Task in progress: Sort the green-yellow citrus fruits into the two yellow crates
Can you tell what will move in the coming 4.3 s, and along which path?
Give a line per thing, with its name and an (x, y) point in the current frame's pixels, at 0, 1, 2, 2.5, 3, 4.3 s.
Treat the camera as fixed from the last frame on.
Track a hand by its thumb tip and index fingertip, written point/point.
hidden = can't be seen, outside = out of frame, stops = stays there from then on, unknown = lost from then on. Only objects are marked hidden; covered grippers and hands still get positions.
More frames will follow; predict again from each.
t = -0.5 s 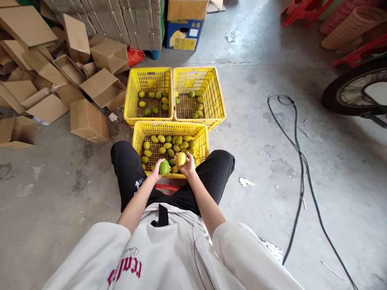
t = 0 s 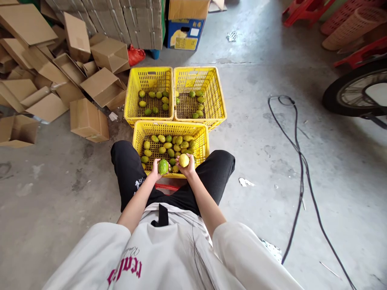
yellow citrus fruit: (184, 160) (183, 162) (195, 127) (182, 93) stops
green citrus fruit: (163, 167) (167, 168) (164, 168) (163, 168) (162, 167) (152, 98)
right hand: (186, 153)/(182, 154) (184, 154)/(182, 154) (203, 126)/(198, 122) (180, 161)/(181, 159) (183, 161)/(186, 160) (182, 163)/(184, 163)

